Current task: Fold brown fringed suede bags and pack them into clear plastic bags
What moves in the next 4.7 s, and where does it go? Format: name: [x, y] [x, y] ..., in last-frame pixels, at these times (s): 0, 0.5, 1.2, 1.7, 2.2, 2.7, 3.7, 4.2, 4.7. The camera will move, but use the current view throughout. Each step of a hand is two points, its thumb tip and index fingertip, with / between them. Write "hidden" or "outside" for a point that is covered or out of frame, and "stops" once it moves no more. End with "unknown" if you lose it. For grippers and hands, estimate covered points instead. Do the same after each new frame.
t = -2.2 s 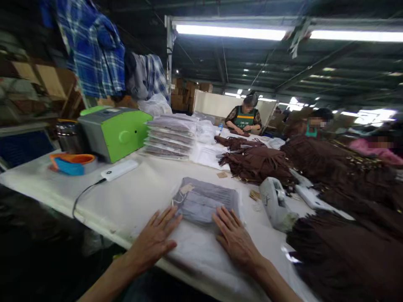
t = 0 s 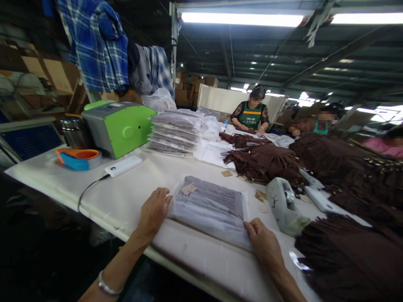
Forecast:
left hand: [172, 197]/[171, 197] [208, 236]/[212, 214] [206, 232]/[211, 214] [208, 233]/[212, 214] [212, 239]/[212, 214] [244, 266]/[236, 232] [244, 258]/[239, 228] [190, 206]/[192, 200] [177, 194]/[176, 188]
right hand: [247, 221]/[249, 229] [284, 224]/[285, 226] [298, 196]/[300, 203] [301, 223]/[310, 234] [237, 224]/[235, 221] [229, 216]/[226, 216] [227, 205]/[226, 179] [304, 197]/[302, 202] [297, 196]/[301, 198]

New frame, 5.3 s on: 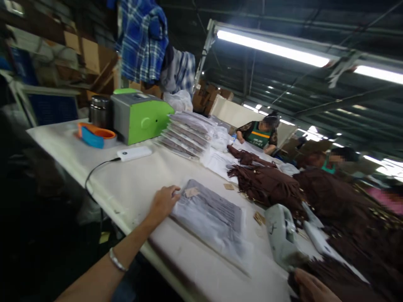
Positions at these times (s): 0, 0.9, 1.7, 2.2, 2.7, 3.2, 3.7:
clear plastic bag with folded suede bag inside: [211, 220] [208, 218] [209, 218] [210, 222] [209, 212] [210, 218] [210, 217]
left hand: [177, 193]/[179, 189] [176, 195]/[177, 186] [176, 195]/[176, 186] [175, 194]/[176, 186] [175, 194]/[175, 185] [204, 207]/[205, 191] [194, 187]/[195, 180]

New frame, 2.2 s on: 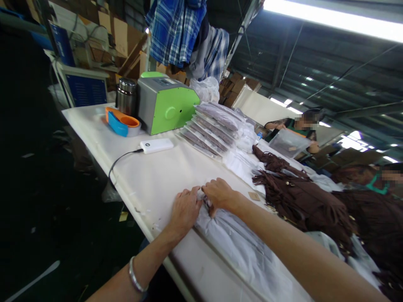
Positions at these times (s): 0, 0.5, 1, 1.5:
clear plastic bag with folded suede bag inside: [238, 243] [236, 229] [238, 238] [237, 236]
left hand: [198, 199]/[199, 189] [197, 198]/[198, 187] [231, 223]/[234, 203] [221, 196]/[221, 187]
right hand: [212, 216]/[205, 196] [204, 196]/[207, 184] [254, 226]/[256, 208] [262, 227]/[260, 211]

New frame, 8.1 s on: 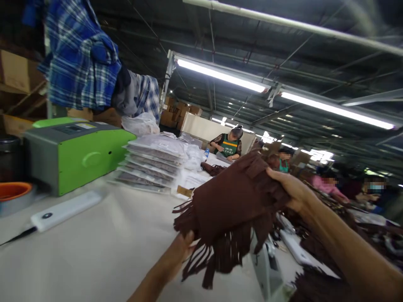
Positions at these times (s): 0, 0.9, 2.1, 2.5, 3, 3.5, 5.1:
brown fringed suede bag: [232, 201] outside [192, 285] [196, 285] [194, 276] [193, 278] [197, 276]
left hand: [194, 230]/[201, 227] [153, 259]/[155, 253] [64, 261]/[62, 249] [154, 295]/[158, 261] outside/[134, 284] outside unknown
right hand: [264, 171]/[254, 176] [205, 280]/[198, 257] outside outside/[165, 286] [170, 272]/[173, 248] [181, 257]/[183, 238] [178, 279]/[165, 256]

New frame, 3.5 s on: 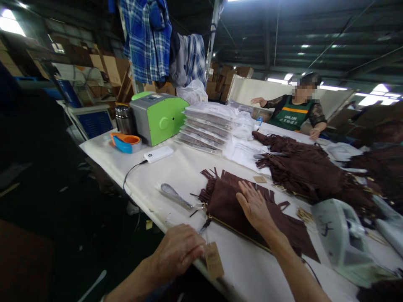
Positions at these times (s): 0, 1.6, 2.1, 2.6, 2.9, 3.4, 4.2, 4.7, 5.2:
brown fringed suede bag: [249, 211] [253, 211] [247, 210] [262, 217] [263, 215] [251, 210] [251, 208] [247, 208] [248, 206]
right hand: [236, 197]/[236, 186] [236, 208]/[224, 191] [225, 216]/[213, 197] [209, 213]/[204, 201] [238, 238]/[232, 223] [240, 229]/[240, 209] [242, 224]/[241, 204] [250, 234]/[252, 213] [251, 234]/[252, 213]

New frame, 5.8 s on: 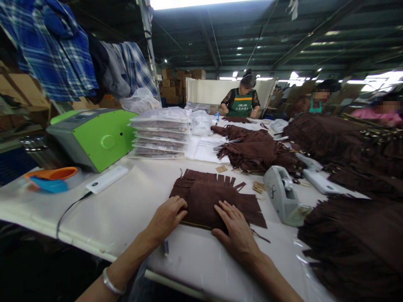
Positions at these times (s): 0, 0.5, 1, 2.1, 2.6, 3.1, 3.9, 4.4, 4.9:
brown fringed suede bag: [211, 201] [208, 203] [207, 202] [206, 200] [202, 201] [193, 202] [196, 203] [193, 203] [196, 202]
left hand: [184, 210]/[186, 210] [165, 223]/[161, 203] [168, 220]/[179, 200] [212, 219]/[224, 214] [224, 224]/[228, 209] [195, 208]/[200, 213] [171, 192]/[171, 187] [168, 196]/[170, 187] [170, 198]/[171, 191]
right hand: [217, 229]/[214, 206] [217, 229]/[215, 207] [225, 244]/[222, 222] unknown

